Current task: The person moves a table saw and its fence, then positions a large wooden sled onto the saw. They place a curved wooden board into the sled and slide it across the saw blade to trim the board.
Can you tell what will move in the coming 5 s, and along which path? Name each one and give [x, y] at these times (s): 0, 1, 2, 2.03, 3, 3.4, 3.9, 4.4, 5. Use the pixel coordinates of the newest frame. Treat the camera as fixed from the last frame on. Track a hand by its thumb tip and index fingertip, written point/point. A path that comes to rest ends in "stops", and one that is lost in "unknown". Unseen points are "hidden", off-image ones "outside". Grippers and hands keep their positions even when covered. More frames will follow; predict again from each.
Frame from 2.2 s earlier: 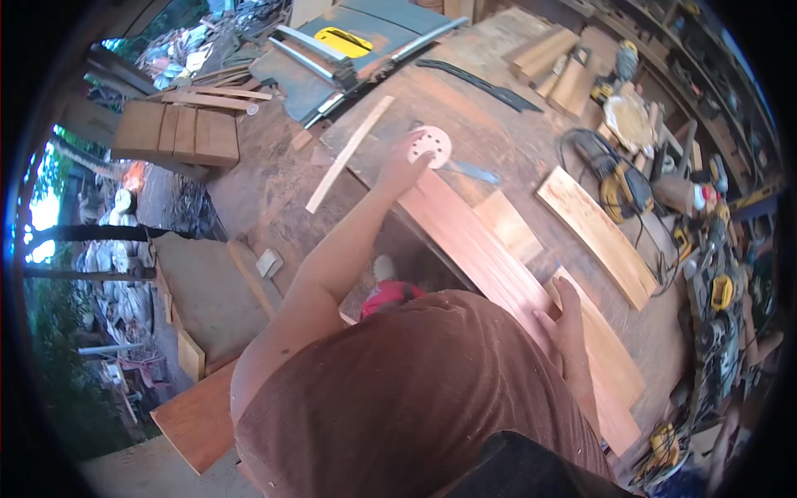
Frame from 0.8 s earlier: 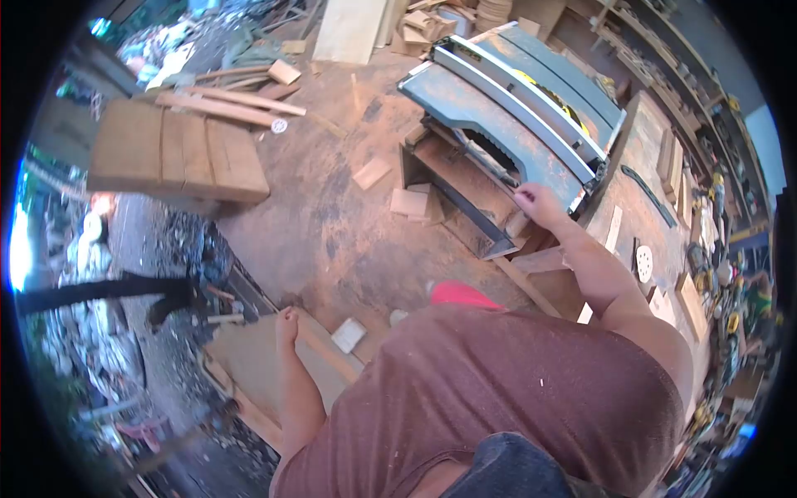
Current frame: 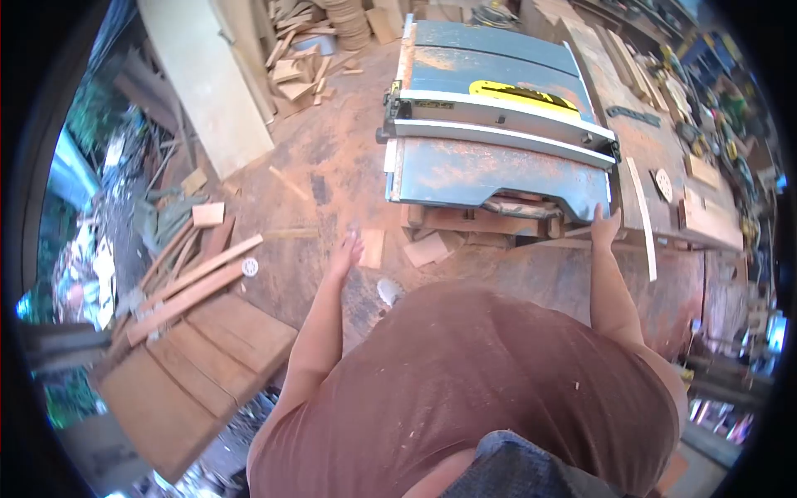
blue-grey table saw with yellow insert: [496, 118] [489, 126] [480, 134] stops
left hand: [353, 232]/[358, 233] [362, 148]/[372, 159] [348, 155]/[339, 171] [350, 154]/[340, 170] [350, 158]/[341, 164] [354, 157]/[346, 166] [324, 107]/[327, 112] [371, 89]/[374, 89] [376, 77]/[373, 79]
right hand: [596, 199]/[614, 197] [566, 217]/[559, 219] [614, 146]/[614, 149] [617, 140]/[617, 143] [597, 171]/[594, 155] [603, 178]/[594, 173] [556, 126]/[558, 127] [498, 98]/[509, 85] [495, 93]/[506, 83]

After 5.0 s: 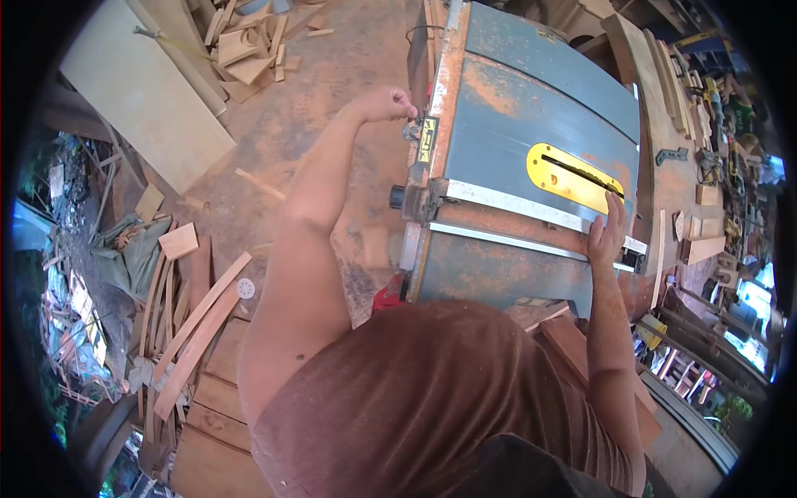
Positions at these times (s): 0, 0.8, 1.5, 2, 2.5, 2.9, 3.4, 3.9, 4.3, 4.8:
aluminium saw fence with black clamps: [529, 220] [529, 220] [532, 212] [539, 219] [592, 133] [594, 114] [595, 105] [597, 146] [644, 223] [604, 405]
left hand: [414, 111]/[405, 110] [408, 115]/[410, 128] [437, 221]/[414, 165] [439, 216]/[403, 168] [510, 45]/[470, 44] [517, 54]/[483, 42] [502, 37]/[471, 36] [493, 55]/[459, 53] [525, 116]/[496, 44] [634, 321]/[646, 272]
right hand: [600, 211]/[610, 190] [600, 214]/[610, 195] [631, 256]/[639, 250] [645, 251]/[639, 243] [690, 180]/[682, 183] [691, 174]/[673, 170] [684, 156]/[671, 161] [683, 187]/[666, 193] [692, 290]/[685, 278] [592, 465]/[597, 446]

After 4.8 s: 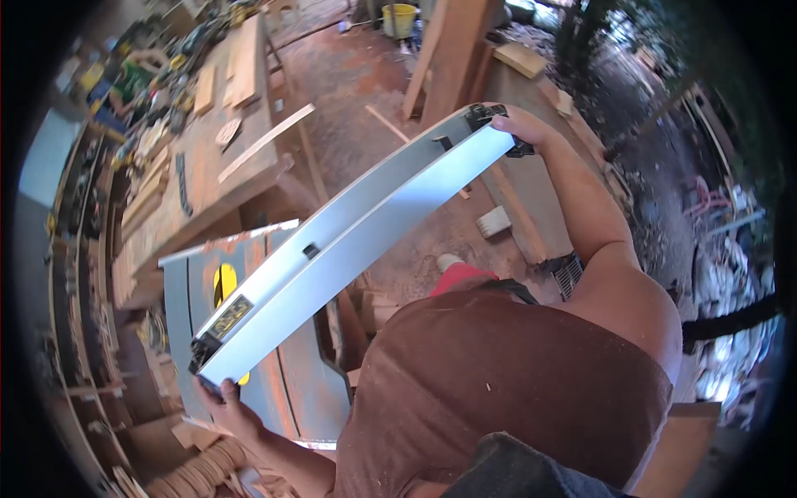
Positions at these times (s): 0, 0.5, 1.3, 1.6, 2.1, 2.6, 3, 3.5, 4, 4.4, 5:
aluminium saw fence with black clamps: [349, 237] [530, 132] [558, 140] [547, 138] [544, 168] [533, 185] [490, 252] stops
left hand: [218, 378]/[198, 367] [352, 197]/[363, 199] [426, 262]/[427, 269] [427, 249]/[424, 254] [431, 281]/[417, 286] [390, 337]/[381, 335] [294, 348]/[270, 348] [330, 480]/[333, 487] [320, 437]/[322, 447] [318, 436]/[320, 447] [320, 437]/[330, 443]
right hand: [491, 118]/[468, 112] [608, 119]/[594, 85] [576, 149]/[569, 116] [567, 147]/[565, 117] [572, 162]/[557, 132] [576, 162]/[559, 136] [441, 220]/[420, 201] [269, 369]/[251, 365] [265, 243]/[245, 237] [201, 258]/[187, 251] [230, 254]/[223, 252]

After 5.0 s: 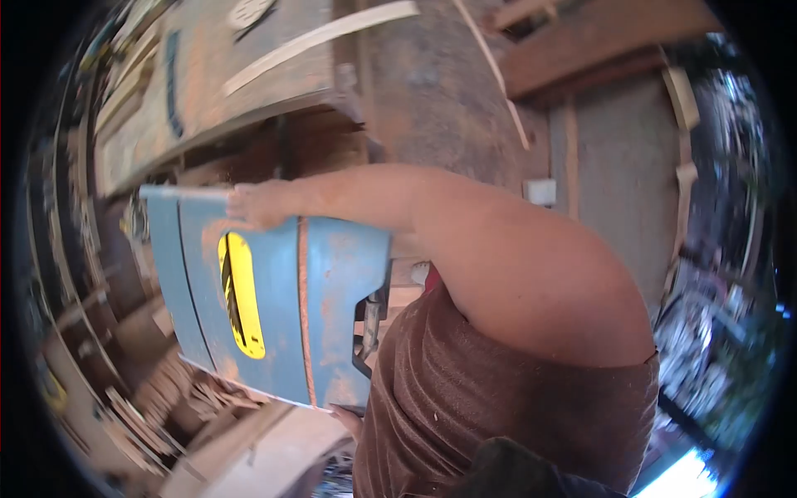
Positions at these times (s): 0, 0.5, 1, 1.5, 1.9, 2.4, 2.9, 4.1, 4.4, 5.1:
aluminium saw fence with black clamps: [553, 342] [553, 342] [553, 342] [500, 256] [527, 249] [582, 206] [631, 187] [636, 234] [620, 243] [623, 334]
left hand: [329, 402]/[334, 401] [331, 353]/[323, 344] [355, 291]/[333, 265] [296, 304]/[269, 298] [356, 291]/[337, 262] [358, 300]/[329, 272] unknown
right hand: [243, 225]/[232, 214] [503, 269]/[506, 261] [499, 293]/[508, 286] [494, 254]/[511, 246] [522, 258]/[540, 236] [584, 261]/[612, 222] [659, 219]/[682, 205] [640, 271]/[664, 255] [634, 301]/[662, 273] [615, 365]/[627, 354]

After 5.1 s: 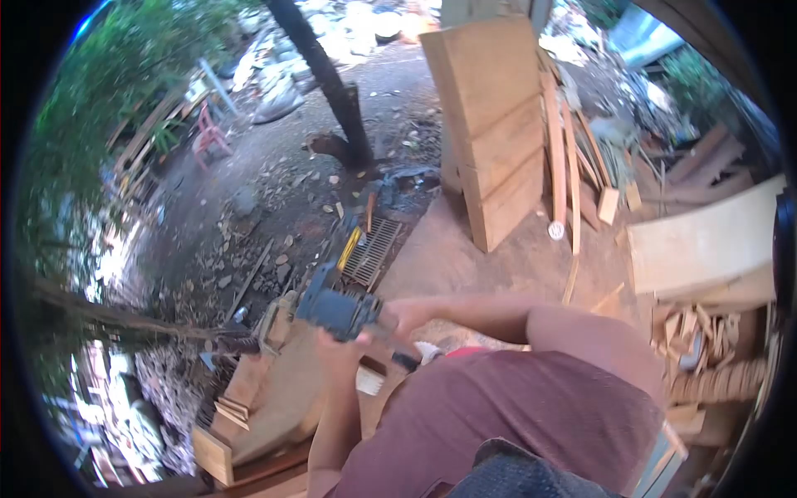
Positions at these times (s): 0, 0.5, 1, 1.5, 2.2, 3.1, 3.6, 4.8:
aluminium saw fence with black clamps: [361, 324] [469, 201] [551, 158] [604, 165] [557, 105] [564, 113] [584, 97] hidden
large wooden crosscut sled: [492, 124] [492, 124] [492, 124] [492, 124] [470, 96] [469, 99] [478, 109] [491, 166]
left hand: [371, 327]/[341, 313] [505, 186]/[478, 163] [575, 113]/[560, 107] [534, 66]/[534, 66] [495, 24]/[488, 17] [493, 23]/[486, 16] [498, 18]/[482, 19] [557, 38]/[529, 51]
right hand: [396, 341]/[368, 323] [489, 241]/[491, 224] [570, 181]/[572, 181] [620, 146]/[617, 154] [573, 92]/[571, 99] [570, 96]/[569, 104] [547, 42]/[546, 41] [550, 53]/[527, 58]

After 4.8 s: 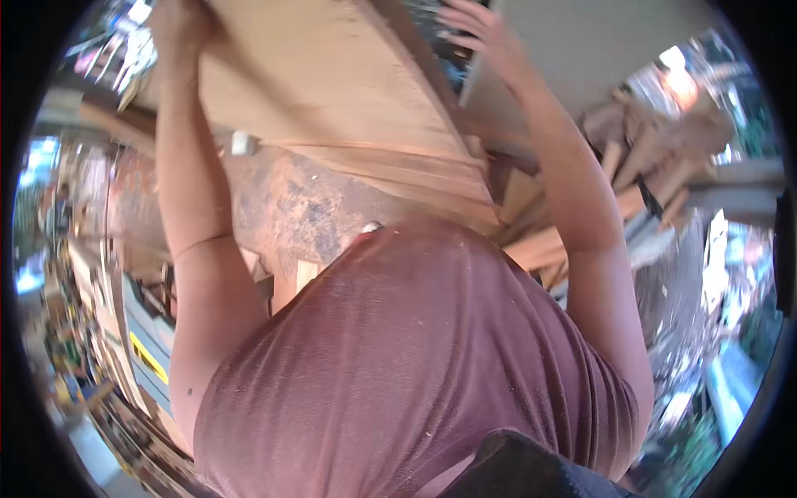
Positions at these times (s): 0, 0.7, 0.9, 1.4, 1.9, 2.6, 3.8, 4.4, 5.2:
large wooden crosscut sled: [336, 93] [242, 123] [237, 134] [242, 136] [263, 148] [299, 198] [184, 225] [178, 399] [220, 437]
left hand: outside [75, 177]/[100, 155] [74, 190]/[99, 166] [88, 191]/[98, 167] [321, 194]/[337, 191] [313, 205]/[326, 188] [213, 232]/[209, 215] [211, 394]/[202, 381] [277, 444]/[273, 430]
right hand: [487, 22]/[450, 6] [409, 148]/[408, 146] [409, 146]/[406, 146] [412, 148]/[407, 148] [389, 153]/[379, 152] [332, 174]/[344, 165] [172, 269]/[177, 247] [208, 476]/[194, 459] [238, 495]/[221, 480]

